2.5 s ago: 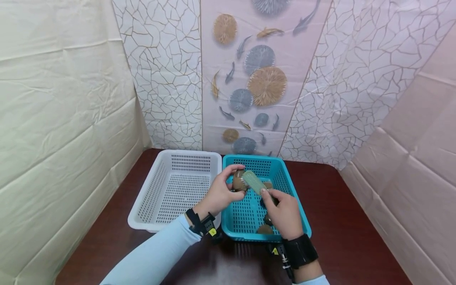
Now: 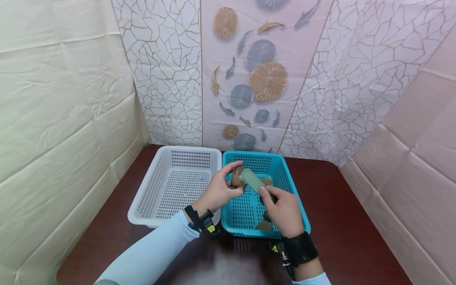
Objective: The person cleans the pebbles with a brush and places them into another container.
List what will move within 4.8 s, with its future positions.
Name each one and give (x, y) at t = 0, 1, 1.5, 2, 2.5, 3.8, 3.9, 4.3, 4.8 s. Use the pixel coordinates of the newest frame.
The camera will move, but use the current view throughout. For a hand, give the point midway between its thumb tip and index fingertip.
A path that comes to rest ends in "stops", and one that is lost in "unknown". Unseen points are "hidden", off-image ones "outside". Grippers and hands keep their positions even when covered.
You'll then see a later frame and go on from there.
pale green brush: (255, 183) (262, 181) (257, 183) (262, 185) (266, 182) (262, 182) (263, 181) (265, 181) (260, 181)

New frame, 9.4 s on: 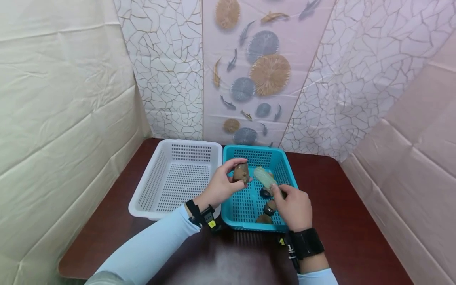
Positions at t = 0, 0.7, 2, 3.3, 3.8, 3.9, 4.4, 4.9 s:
pale green brush: (266, 180) (258, 177) (264, 179) (264, 179) (261, 177) stops

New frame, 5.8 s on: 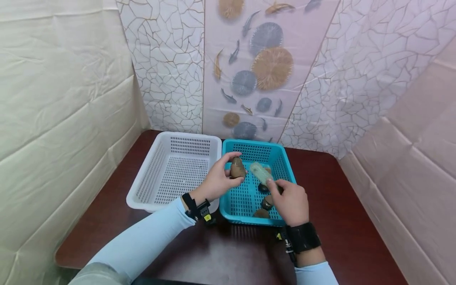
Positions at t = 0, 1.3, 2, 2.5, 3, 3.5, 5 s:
mud-coated brown pebble: (237, 168) (240, 172) (244, 175) (245, 174) (246, 173) (245, 174) (242, 169)

